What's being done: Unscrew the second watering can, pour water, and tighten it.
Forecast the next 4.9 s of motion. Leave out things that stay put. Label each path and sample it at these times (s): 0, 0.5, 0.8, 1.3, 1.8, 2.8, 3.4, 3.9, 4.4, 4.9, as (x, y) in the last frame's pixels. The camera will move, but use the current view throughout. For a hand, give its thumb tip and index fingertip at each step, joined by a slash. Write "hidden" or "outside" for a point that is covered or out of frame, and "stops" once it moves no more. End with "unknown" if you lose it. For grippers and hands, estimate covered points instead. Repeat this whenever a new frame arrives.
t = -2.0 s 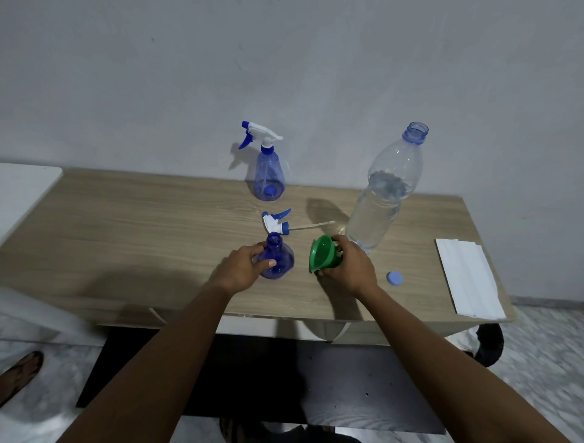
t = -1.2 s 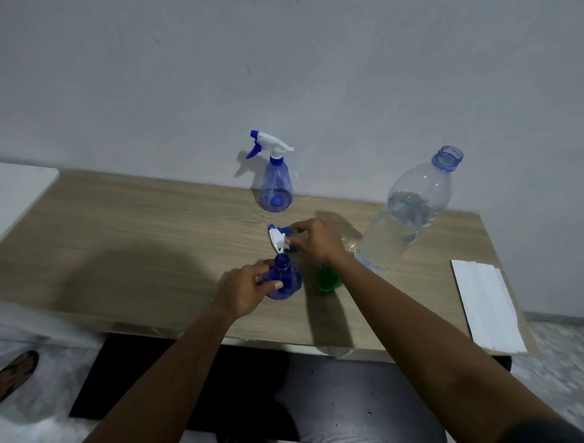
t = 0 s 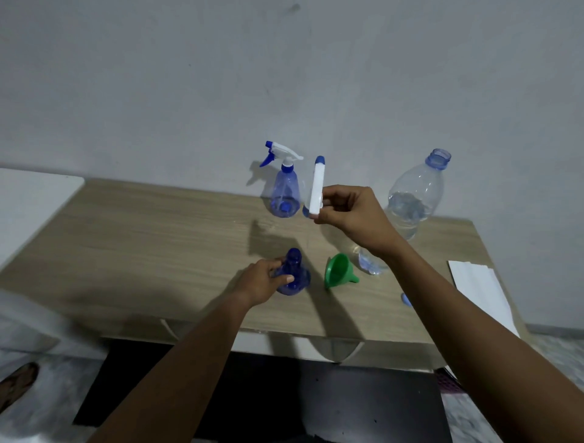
white spray head with light blue trigger: (317, 189) (305, 230) (298, 241) (294, 238) (298, 243) (298, 239) stops
right hand: (315, 217)/(310, 200) (304, 247)/(298, 239) (299, 256)/(292, 246) (299, 255)/(292, 248) (301, 257)/(294, 245) (299, 256)/(294, 242) (299, 258)/(293, 246) (296, 257)/(290, 251) (289, 260)/(302, 254) (297, 260)/(293, 251)

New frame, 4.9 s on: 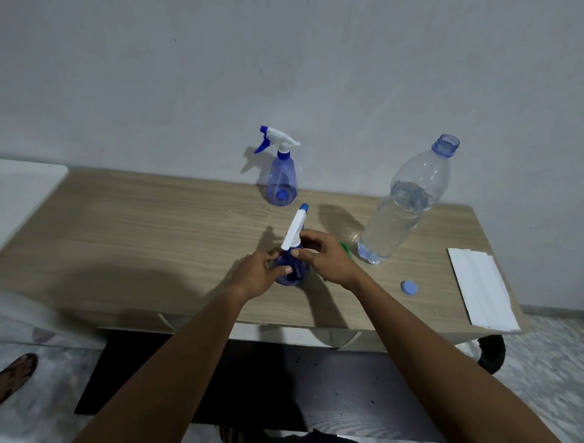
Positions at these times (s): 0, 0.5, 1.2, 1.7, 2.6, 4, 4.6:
round dark blue spray bottle body: (292, 269) (291, 269) (290, 271) (288, 272) (289, 271) (288, 279) (284, 309)
white spray head with light blue trigger: (295, 228) (296, 230) (294, 230) (295, 232) (295, 231) (297, 237) (286, 249)
left hand: (290, 267)/(289, 253) (290, 267)/(289, 252) (286, 268)/(288, 267) (286, 268)/(288, 263) (286, 268)/(287, 263) (284, 280)/(288, 267) (283, 296)/(280, 293)
right hand: (296, 252)/(291, 243) (296, 253)/(296, 238) (293, 261)/(302, 246) (283, 257)/(294, 244) (290, 258)/(293, 241) (281, 258)/(299, 228) (276, 260)/(278, 267)

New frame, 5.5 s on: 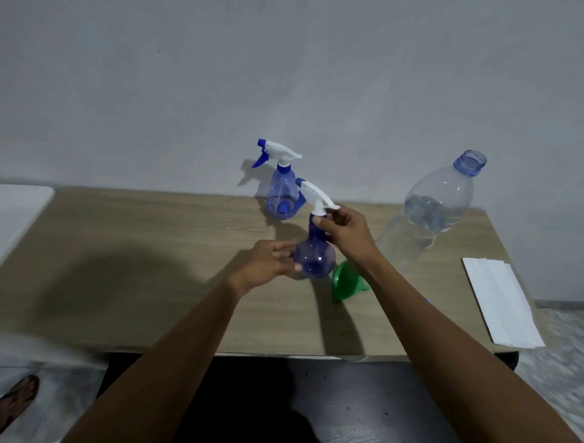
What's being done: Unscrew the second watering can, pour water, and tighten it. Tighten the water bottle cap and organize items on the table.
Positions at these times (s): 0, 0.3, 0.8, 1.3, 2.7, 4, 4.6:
round dark blue spray bottle body: (315, 255) (320, 227) (319, 204) (322, 200) stops
white spray head with light blue trigger: (316, 196) (322, 183) (323, 173) stops
large clear water bottle: (426, 216) (426, 216) (426, 216) (426, 216) (454, 234) (446, 235) (444, 233)
light blue bottle cap: (425, 306) (425, 306) (425, 306) (425, 306) (526, 147) (505, 164) (509, 168)
left hand: (302, 270)/(300, 247) (309, 238)/(306, 221) (313, 218)/(310, 206) (310, 232)/(309, 219) (494, 208)/(443, 155) (470, 210)/(437, 166) (459, 210)/(432, 169)
right hand: (314, 223)/(315, 213) (325, 204)/(323, 195) (321, 203)/(327, 186) (330, 213)/(340, 195) (513, 153)/(499, 133) (455, 156)/(508, 168) (461, 160)/(498, 166)

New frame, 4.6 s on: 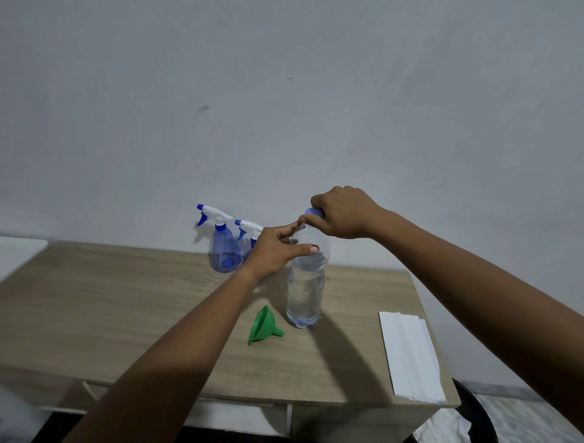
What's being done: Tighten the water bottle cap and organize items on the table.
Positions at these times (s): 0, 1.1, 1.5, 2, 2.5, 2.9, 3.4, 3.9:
green funnel: (265, 326) (267, 331) (264, 297) (282, 271) (288, 265) stops
large clear water bottle: (308, 269) (308, 261) (308, 260) (319, 240) (322, 222) stops
light blue bottle cap: (314, 214) (313, 214) (314, 214) (323, 197) (328, 179) stops
left hand: (314, 250)/(305, 223) (260, 347)/(272, 309) (270, 310)/(260, 289) (289, 274)/(277, 270) (293, 267)/(281, 264) (302, 286)/(290, 274) (389, 369)/(388, 351) (392, 365)/(386, 346)
right hand: (303, 212)/(329, 217) (289, 299)/(317, 268) (290, 299)/(313, 272) (303, 274)/(324, 250) (307, 255)/(327, 234) (330, 282)/(346, 268) (410, 360)/(415, 353) (420, 352)/(421, 355)

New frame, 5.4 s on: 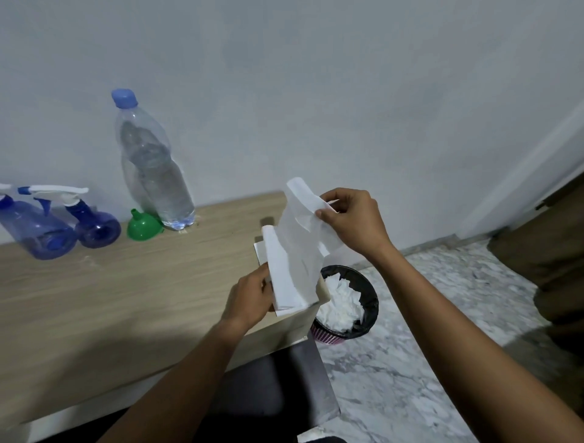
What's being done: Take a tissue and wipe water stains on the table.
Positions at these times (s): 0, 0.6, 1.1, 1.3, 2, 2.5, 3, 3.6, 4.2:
white paper tissue: (299, 239) (227, 233) (36, 283) (22, 282) (28, 273) (65, 269) (56, 326) (88, 307) (117, 260)
left hand: (269, 282)/(279, 265) (234, 293)/(231, 277) (11, 353)/(9, 328) (5, 351)/outside (3, 351)/outside (6, 352)/outside (26, 400)/(12, 352) (66, 380)/(51, 337) (98, 356)/(82, 301)
right hand: (321, 209)/(317, 204) (230, 221)/(230, 223) (41, 255)/(35, 257) (28, 260)/(15, 256) (12, 301)/(30, 275) (50, 297)/(69, 271) (60, 362)/(61, 335) (101, 306)/(99, 321) (130, 248)/(137, 238)

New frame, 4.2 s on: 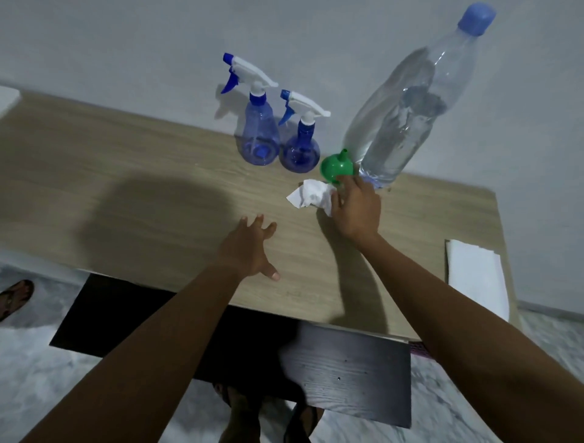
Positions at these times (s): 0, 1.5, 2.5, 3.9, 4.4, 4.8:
white paper tissue: (313, 195) (329, 227) (290, 261) (417, 280) (405, 205) (368, 205)
left hand: (278, 280)/(273, 220) (277, 278)/(273, 220) (264, 304)/(260, 244) (369, 312)/(367, 259) (335, 275)/(329, 225) (333, 268)/(325, 222)
right hand: (335, 191)/(338, 182) (320, 234)/(321, 222) (276, 286)/(281, 257) (403, 297)/(414, 279) (389, 216)/(399, 202) (354, 223)/(355, 206)

